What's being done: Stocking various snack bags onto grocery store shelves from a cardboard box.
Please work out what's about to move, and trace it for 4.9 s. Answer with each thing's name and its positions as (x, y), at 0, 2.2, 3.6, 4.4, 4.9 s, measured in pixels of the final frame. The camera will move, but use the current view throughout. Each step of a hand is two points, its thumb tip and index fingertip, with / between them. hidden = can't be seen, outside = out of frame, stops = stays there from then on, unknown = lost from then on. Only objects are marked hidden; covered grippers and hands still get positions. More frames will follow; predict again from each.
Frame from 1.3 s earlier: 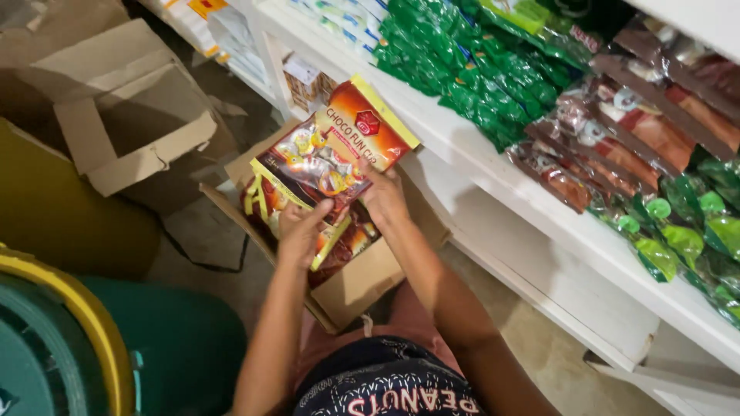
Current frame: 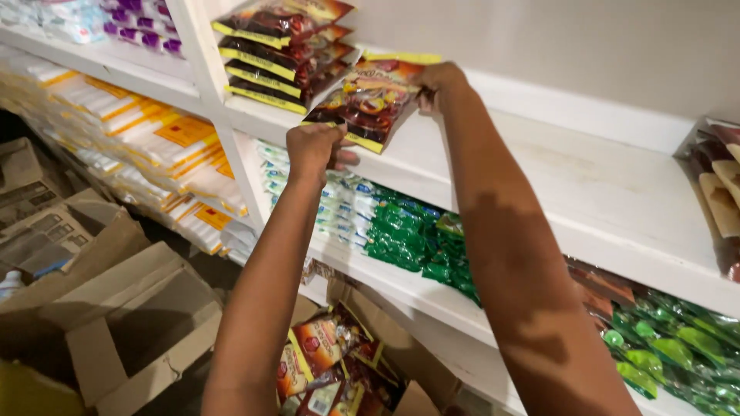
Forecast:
red and yellow Choco Fun Cup bag: (324, 341) (324, 341) (290, 318) (318, 331) (308, 348)
left hand: (342, 123)/(338, 128) (265, 292)/(264, 279) (282, 331)/(287, 324) (281, 394)/(309, 357) (303, 362)/(294, 339)
right hand: (405, 75)/(415, 81) (309, 282)/(308, 268) (364, 391)/(359, 373) (332, 345)/(333, 329) (351, 379)/(345, 348)

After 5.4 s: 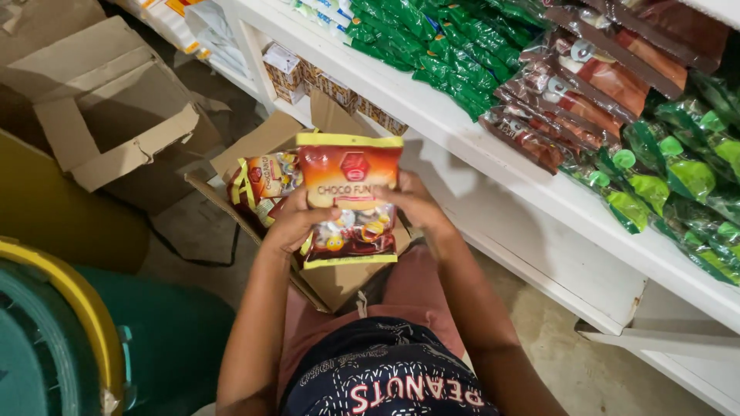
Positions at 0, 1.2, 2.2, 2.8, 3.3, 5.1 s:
red and yellow Choco Fun Cup bag: (349, 199) (300, 38) outside outside outside hidden
left hand: (337, 207)/(333, 177) (211, 100)/(216, 95) outside outside outside outside
right hand: (375, 191)/(371, 173) (359, 15)/outside outside outside outside outside

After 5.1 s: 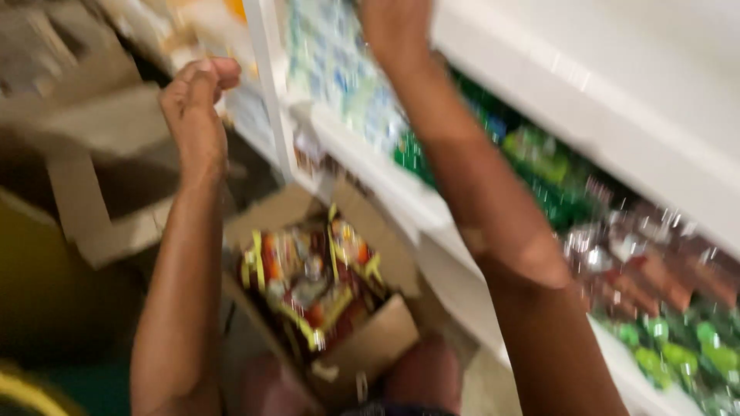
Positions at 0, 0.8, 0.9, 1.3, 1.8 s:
red and yellow Choco Fun Cup bag: (289, 257) (276, 195) (281, 200) (286, 222) (295, 223)
open cardboard box of snack bags: (321, 289) (309, 227) (311, 234) (311, 262) (305, 264)
left hand: (206, 70)/(229, 72) (286, 220)/(267, 216) (281, 214)/(257, 211) (286, 227)/(249, 231) (295, 227)/(283, 212)
right hand: (292, 56)/(293, 8) (353, 287)/(347, 269) (351, 300)/(347, 283) (358, 347)/(352, 326) (349, 334)/(346, 311)

